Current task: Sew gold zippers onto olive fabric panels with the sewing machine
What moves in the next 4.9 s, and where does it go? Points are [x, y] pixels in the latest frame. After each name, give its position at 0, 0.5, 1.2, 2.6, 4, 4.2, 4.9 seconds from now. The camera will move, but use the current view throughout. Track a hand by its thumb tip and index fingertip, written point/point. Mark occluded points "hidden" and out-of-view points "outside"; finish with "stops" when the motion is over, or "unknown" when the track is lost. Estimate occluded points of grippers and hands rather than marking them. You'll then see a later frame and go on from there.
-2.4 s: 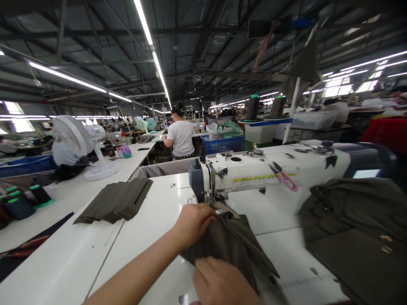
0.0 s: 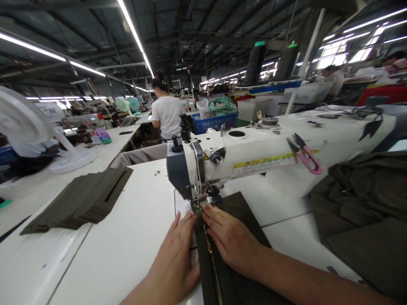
olive fabric panel with gold zipper: [226, 250] [229, 256] [227, 253] [224, 243] [216, 220] [215, 219] [216, 216]
left hand: [194, 253]/[198, 218] [196, 251]/[206, 224] [199, 249]/[205, 227] [194, 245]/[206, 225] [193, 224]/[201, 221] stops
right hand: [211, 229]/[199, 215] [207, 228]/[200, 212] [210, 242]/[203, 226] [208, 235]/[201, 214] [204, 212]/[199, 208] [205, 212]/[203, 206] [204, 207]/[207, 204]

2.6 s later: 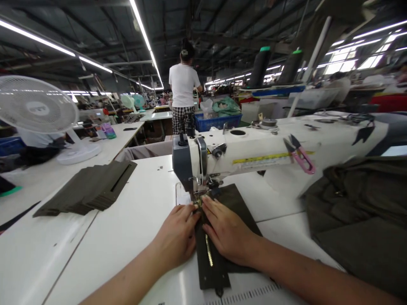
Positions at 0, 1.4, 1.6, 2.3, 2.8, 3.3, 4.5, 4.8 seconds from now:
olive fabric panel with gold zipper: [221, 233] [215, 213] [214, 212] [214, 210] [219, 211] [219, 206] [218, 198] [216, 196]
left hand: [194, 233]/[205, 216] [193, 215]/[201, 213] [193, 214]/[201, 214] [191, 213]/[199, 214] [191, 226]/[203, 220] [193, 223]/[202, 216] [195, 212]/[198, 212] [193, 213]/[199, 215]
right hand: [207, 225]/[201, 207] [204, 205]/[199, 201] [205, 205]/[203, 200] [204, 200]/[207, 199] [204, 247]/[197, 219] [212, 226]/[198, 216] [208, 214]/[197, 208] [206, 209]/[197, 206]

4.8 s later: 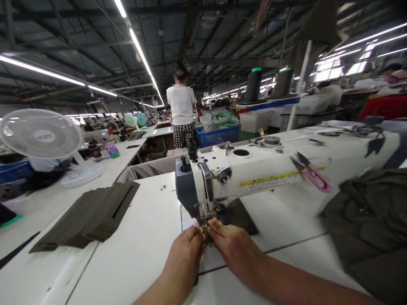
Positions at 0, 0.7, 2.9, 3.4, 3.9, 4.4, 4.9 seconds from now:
olive fabric panel with gold zipper: [226, 219] [223, 219] [234, 256] [245, 243] [248, 253] [249, 253] [245, 249]
left hand: [202, 242]/[208, 243] [202, 236]/[206, 243] [215, 285]/[223, 302] [273, 302]/[285, 285] [206, 254]/[212, 247] [202, 239]/[208, 241] [202, 236]/[207, 239]

